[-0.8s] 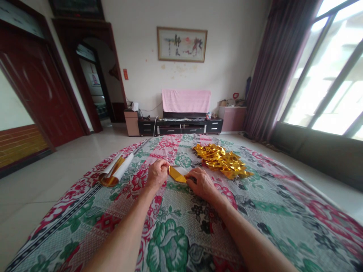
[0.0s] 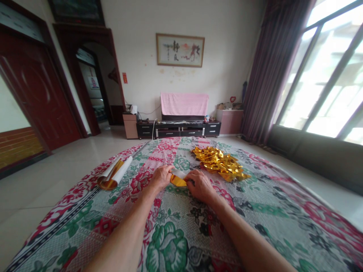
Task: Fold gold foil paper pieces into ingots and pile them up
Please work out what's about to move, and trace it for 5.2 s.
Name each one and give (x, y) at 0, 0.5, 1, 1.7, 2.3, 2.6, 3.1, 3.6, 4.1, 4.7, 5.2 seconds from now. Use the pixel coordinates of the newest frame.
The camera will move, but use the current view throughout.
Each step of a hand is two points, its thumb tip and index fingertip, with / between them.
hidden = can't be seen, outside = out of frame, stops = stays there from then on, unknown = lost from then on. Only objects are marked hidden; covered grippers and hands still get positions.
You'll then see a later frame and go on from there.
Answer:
left hand: (169, 173)/(175, 168) (170, 176)/(174, 178) (172, 180)/(175, 181) (169, 180)/(175, 182) (171, 181)/(175, 183) (171, 176)/(175, 176) (172, 175)/(175, 176) (172, 176)/(174, 173) (174, 180)/(176, 178) (175, 170)/(176, 176) (178, 178)/(181, 179)
right hand: (190, 182)/(185, 182) (191, 182)/(185, 184) (191, 182)/(188, 185) (191, 182)/(187, 186) (192, 189)/(186, 188) (191, 180)/(187, 183) (189, 176)/(187, 177) (190, 177)/(190, 176) (190, 180)/(189, 182) (192, 171)/(189, 175) (192, 173)/(189, 177)

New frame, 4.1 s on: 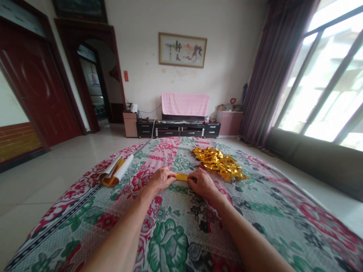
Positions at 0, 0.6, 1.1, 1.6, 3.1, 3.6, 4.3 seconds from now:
left hand: (175, 179)/(177, 177) (176, 169)/(177, 175) (179, 177)/(182, 178) (179, 175)/(183, 175) (183, 173)/(185, 173) (185, 174)/(186, 177) (182, 174)/(183, 176)
right hand: (190, 179)/(189, 181) (193, 171)/(190, 174) (192, 172)/(190, 176) (192, 175)/(190, 177) (189, 175)/(185, 174) (189, 175)/(186, 179) (194, 175)/(189, 174)

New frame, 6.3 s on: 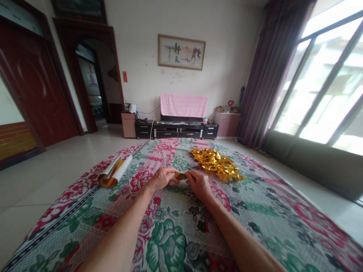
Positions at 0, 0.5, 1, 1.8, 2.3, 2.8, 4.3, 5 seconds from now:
gold foil paper piece: (181, 176) (181, 176) (184, 174) (188, 169) (188, 170) (188, 171) stops
left hand: (175, 175)/(180, 172) (179, 175)/(182, 175) (184, 177)/(185, 175) (187, 174)/(186, 170) (189, 178)/(189, 171) (189, 179)/(189, 171) (181, 173)/(181, 172) (183, 174)/(182, 170)
right hand: (188, 174)/(185, 178) (187, 176)/(184, 179) (188, 175)/(182, 173) (191, 171)/(191, 170) (190, 172)/(188, 168) (191, 172)/(188, 168) (193, 173)/(191, 171) (194, 172)/(192, 171)

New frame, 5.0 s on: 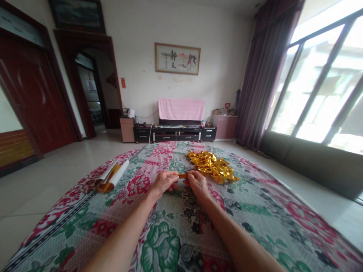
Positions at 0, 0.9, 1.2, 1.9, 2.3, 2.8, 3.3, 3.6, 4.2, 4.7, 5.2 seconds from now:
right hand: (189, 174)/(187, 174) (185, 176)/(180, 176) (186, 178)/(180, 175) (184, 177)/(179, 176) stops

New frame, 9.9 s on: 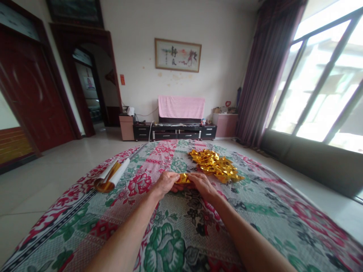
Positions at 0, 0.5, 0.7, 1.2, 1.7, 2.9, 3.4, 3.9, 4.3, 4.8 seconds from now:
left hand: (181, 175)/(184, 178) (180, 174)/(183, 177) (179, 174)/(184, 177) (181, 175)/(184, 178) (180, 175)/(183, 178) (179, 171)/(182, 175) (176, 168)/(178, 175) (176, 176)/(177, 169) (177, 179)/(180, 174) (177, 175)/(179, 172)
right hand: (187, 174)/(181, 179) (187, 175)/(181, 180) (187, 174)/(182, 181) (188, 174)/(185, 183) (187, 174)/(183, 181) (190, 169)/(183, 175) (190, 172)/(188, 175) (195, 171)/(192, 175) (195, 170)/(193, 178) (192, 170)/(190, 174)

